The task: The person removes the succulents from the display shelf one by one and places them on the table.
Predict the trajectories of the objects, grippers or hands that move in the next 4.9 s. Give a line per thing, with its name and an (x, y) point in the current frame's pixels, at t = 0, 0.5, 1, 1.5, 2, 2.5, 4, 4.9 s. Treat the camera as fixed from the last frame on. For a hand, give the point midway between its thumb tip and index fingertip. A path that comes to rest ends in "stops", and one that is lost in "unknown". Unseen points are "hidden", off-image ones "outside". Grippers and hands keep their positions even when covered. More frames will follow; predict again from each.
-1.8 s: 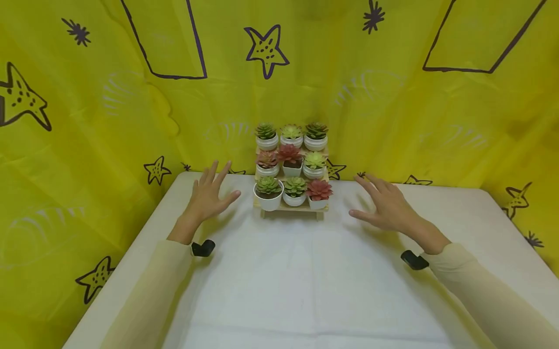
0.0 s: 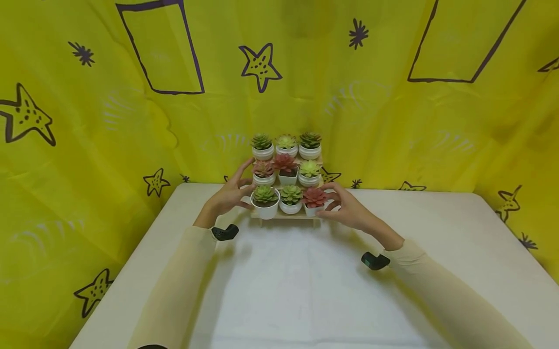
red succulent in square white pot: (314, 201) (315, 202) (315, 202) (316, 202) (322, 196) (325, 193) (345, 188) (342, 192)
right hand: (322, 202) (321, 204) (321, 204) (321, 204) (328, 198) (331, 195) (350, 190) (347, 194)

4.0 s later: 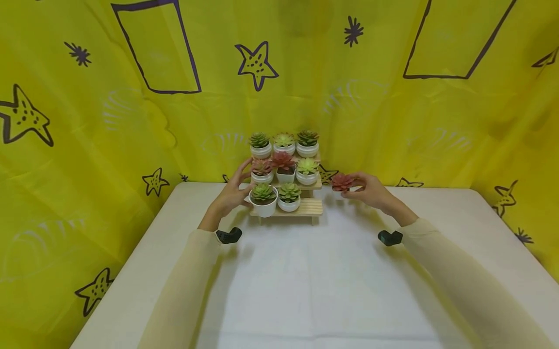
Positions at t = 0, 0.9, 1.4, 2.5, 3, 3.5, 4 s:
right hand: (348, 187) (345, 191) (345, 191) (347, 191) (352, 190) (360, 181) (365, 171)

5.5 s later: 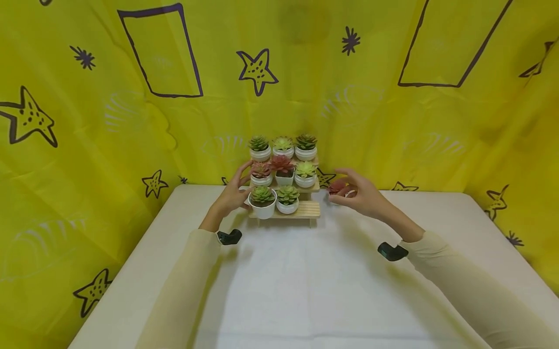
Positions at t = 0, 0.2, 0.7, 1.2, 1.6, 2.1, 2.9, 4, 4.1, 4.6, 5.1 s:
green succulent in small round white pot: (287, 200) (287, 200) (287, 200) (287, 200) (287, 200) (287, 198) (287, 198) (289, 197) (290, 197) (294, 190) (295, 190)
right hand: (335, 185) (326, 189) (312, 196) (301, 202) (297, 202) (292, 202) (292, 201) (295, 199) (295, 199) (300, 192) (301, 193)

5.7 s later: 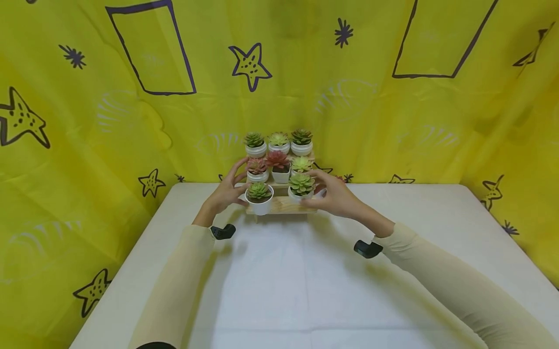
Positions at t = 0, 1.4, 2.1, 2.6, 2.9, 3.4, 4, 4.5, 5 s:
green succulent in small round white pot: (300, 187) (357, 181) (364, 183) (361, 187) stops
right hand: (306, 190) (362, 183) (368, 185) (366, 189) (365, 189) (366, 189) (367, 189) (367, 186) (373, 181)

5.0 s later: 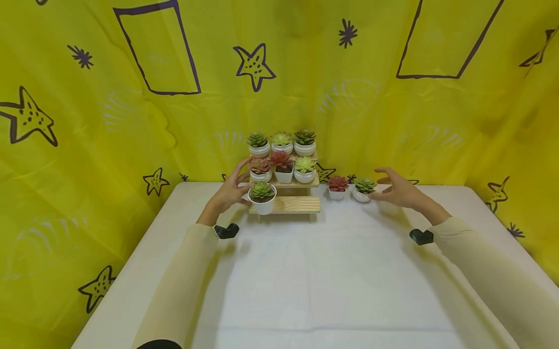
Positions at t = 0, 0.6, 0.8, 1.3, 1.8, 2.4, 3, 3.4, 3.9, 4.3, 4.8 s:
right hand: (376, 182) (380, 173) (379, 173) (368, 176) (345, 177) (316, 183) (295, 191) (282, 194) (272, 192) stops

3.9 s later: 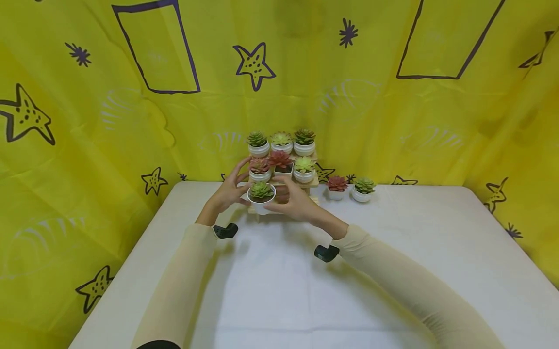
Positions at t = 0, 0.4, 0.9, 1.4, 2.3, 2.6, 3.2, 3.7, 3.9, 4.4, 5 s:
green succulent in wide white pot: (262, 196) (262, 195) (261, 195) (262, 195) (265, 194) (267, 192) (275, 195) (298, 196) (307, 195) (340, 193) (377, 189)
right hand: (272, 192) (269, 194) (268, 194) (268, 194) (272, 192) (273, 191) (283, 192) (305, 194) (315, 194) (349, 192) (386, 188)

